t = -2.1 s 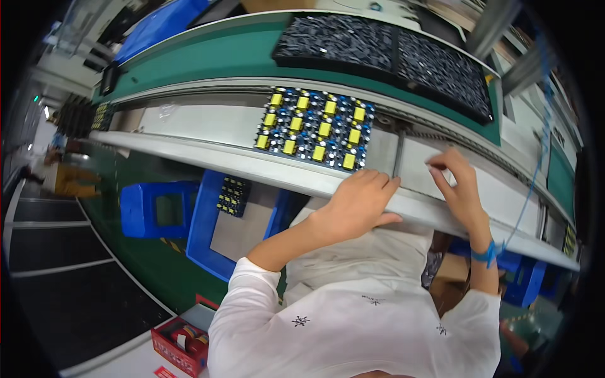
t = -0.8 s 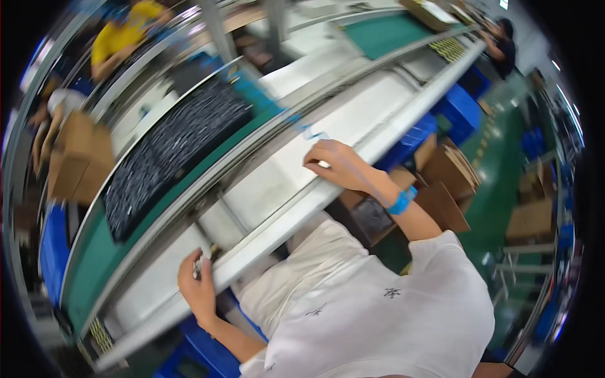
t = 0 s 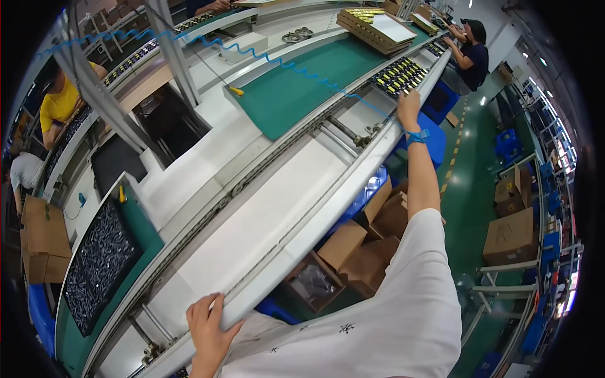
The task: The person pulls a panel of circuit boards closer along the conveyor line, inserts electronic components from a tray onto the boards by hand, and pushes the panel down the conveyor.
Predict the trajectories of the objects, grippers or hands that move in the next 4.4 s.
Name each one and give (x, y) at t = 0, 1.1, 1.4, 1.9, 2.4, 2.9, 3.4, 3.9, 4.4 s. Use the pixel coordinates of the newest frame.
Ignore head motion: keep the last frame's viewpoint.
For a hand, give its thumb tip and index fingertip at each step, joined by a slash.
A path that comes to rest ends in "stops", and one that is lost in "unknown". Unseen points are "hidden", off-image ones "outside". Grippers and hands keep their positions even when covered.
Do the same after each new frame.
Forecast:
circuit board panel with yellow transformers: (392, 81) (390, 87) (376, 99) (321, 153) (248, 221) (181, 289) (156, 317) (145, 330) (142, 323)
circuit board panel with yellow transformers: (410, 70) (409, 74) (399, 80) (369, 110) (317, 165) (224, 266) (163, 326) (142, 347) (123, 355)
left hand: (238, 326)/(221, 297) (231, 342)/(211, 314) (237, 331)/(218, 302) (243, 313)/(224, 289) (232, 323)/(204, 287) (188, 335)/(155, 305) (167, 370)/(141, 346) (83, 287)/(80, 282) (86, 280)/(82, 274)
right hand: (399, 90)/(408, 88) (411, 73)/(427, 80) (401, 85)/(413, 90) (366, 123)/(382, 121) (316, 180)/(336, 167) (251, 268)/(259, 242) (213, 320)/(198, 305) (200, 347)/(182, 339) (96, 294)/(93, 290)

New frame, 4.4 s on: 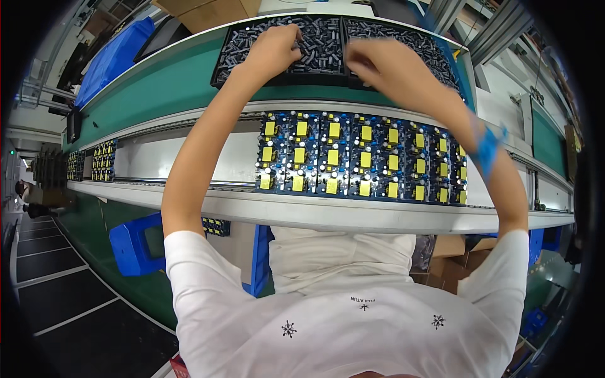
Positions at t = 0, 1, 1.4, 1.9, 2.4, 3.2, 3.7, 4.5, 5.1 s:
small black capacitor: hidden (289, 109) (296, 116) (302, 111) (311, 113) hidden hidden hidden hidden
small black capacitor: hidden hidden hidden hidden hidden hidden (396, 110) (386, 119) (380, 118)
left hand: (294, 50)/(295, 43) (291, 116)/(290, 106) (296, 121)/(297, 112) (300, 118)/(302, 112) (310, 113)/(313, 110) (310, 117)/(309, 114) (320, 50)/(319, 42) (323, 40)/(322, 34) (313, 142)/(311, 129)
right hand: (353, 69)/(355, 63) (347, 113)/(344, 104) (345, 118)/(346, 108) (344, 108)/(346, 101) (338, 43)/(340, 33) (354, 40)/(355, 38) (402, 108)/(392, 105) (390, 121)/(388, 113) (384, 119)/(387, 112)

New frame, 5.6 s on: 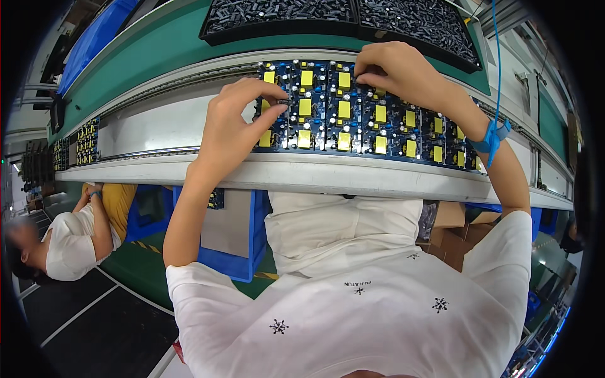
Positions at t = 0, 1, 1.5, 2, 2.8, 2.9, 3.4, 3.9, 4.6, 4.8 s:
left hand: (277, 110)/(279, 96) (279, 110)/(281, 97) (277, 106)/(278, 93) (278, 109)/(279, 98) (280, 102)/(276, 96) (280, 101)/(273, 98) (285, 102)/(276, 98) (282, 108)/(277, 104) (260, 11)/(257, 3) (264, 14)/(261, 8)
right hand: (359, 78)/(362, 72) (363, 81)/(365, 74) (364, 81)/(366, 73) (366, 79)/(365, 72) (354, 50)/(357, 41) (331, 16)/(338, 7) (311, 6)/outside (341, 27)/(340, 28) (368, 113)/(366, 103) (368, 111)/(367, 102)

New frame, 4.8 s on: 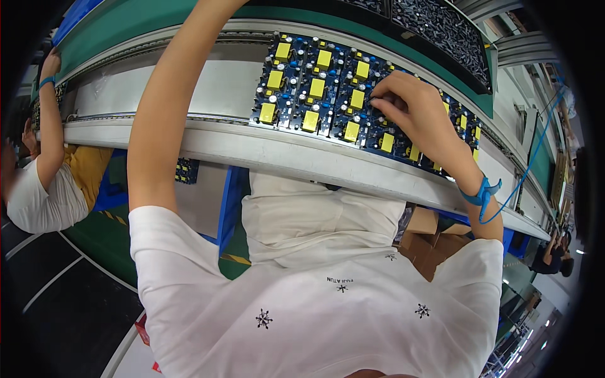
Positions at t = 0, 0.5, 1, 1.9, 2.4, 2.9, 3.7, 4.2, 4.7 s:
small black capacitor: hidden hidden (317, 77) (330, 83) hidden hidden hidden hidden hidden
small black capacitor: hidden hidden hidden hidden (369, 82) (371, 118) (371, 132) (367, 133) (356, 133)
left hand: outside outside (314, 83)/(318, 75) (327, 87)/(324, 78) (325, 51)/(323, 42) outside outside (283, 21)/(285, 5) (273, 92)/(272, 80)
right hand: (376, 103)/(377, 94) (371, 104)/(378, 97) outside outside (374, 84)/(365, 73) (377, 126)/(372, 119) (376, 134)/(375, 124) (372, 134)/(372, 125) (365, 134)/(365, 123)

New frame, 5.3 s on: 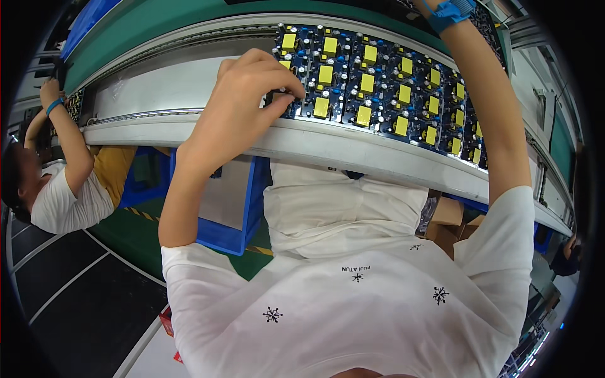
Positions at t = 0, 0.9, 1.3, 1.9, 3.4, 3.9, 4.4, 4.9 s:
circuit board panel with yellow transformers: (346, 78) (346, 78) (346, 78) (346, 78) (328, 83) (330, 80) (319, 75) (329, 74)
circuit board panel with yellow transformers: (466, 120) (466, 120) (466, 120) (466, 120) (454, 124) (454, 125) (446, 121) (467, 127)
small black capacitor: hidden (374, 63) (364, 102) (349, 107) hidden hidden hidden hidden
small black capacitor: hidden hidden hidden hidden (410, 65) (412, 62) (411, 55) (399, 60)
left hand: (290, 95)/(295, 90) (298, 53)/(297, 43) outside outside (405, 63)/(402, 57) (409, 62)/(404, 57) (411, 60)/(398, 52) (398, 62)/(389, 57)
right hand: outside (380, 62)/(372, 52) (373, 108)/(365, 97) (354, 111)/(357, 101) (507, 126)/(489, 116) (503, 125)/(487, 117) (493, 128)/(483, 116) (490, 45)/(484, 32)

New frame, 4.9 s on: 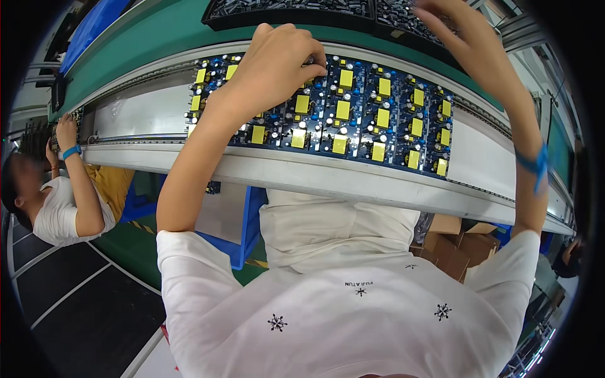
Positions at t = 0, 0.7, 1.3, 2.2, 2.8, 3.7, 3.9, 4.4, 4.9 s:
small black capacitor: hidden hidden (354, 84) (323, 98) (317, 100) hidden hidden hidden hidden
small black capacitor: hidden hidden hidden (273, 60) (277, 102) (314, 127) (311, 124) (308, 126) (309, 134)
left hand: (321, 69)/(313, 66) (333, 73)/(327, 66) outside (267, 66)/(275, 58) (277, 109)/(274, 97) (308, 133)/(299, 127) (306, 130)/(300, 123) (302, 131)/(298, 124) (304, 136)/(299, 130)
right hand: (423, 17)/(418, 7) outside (353, 76)/(341, 81) (329, 100)/(326, 91) (323, 102)/(321, 91) (411, 2)/outside outside outside/(423, 1) outside

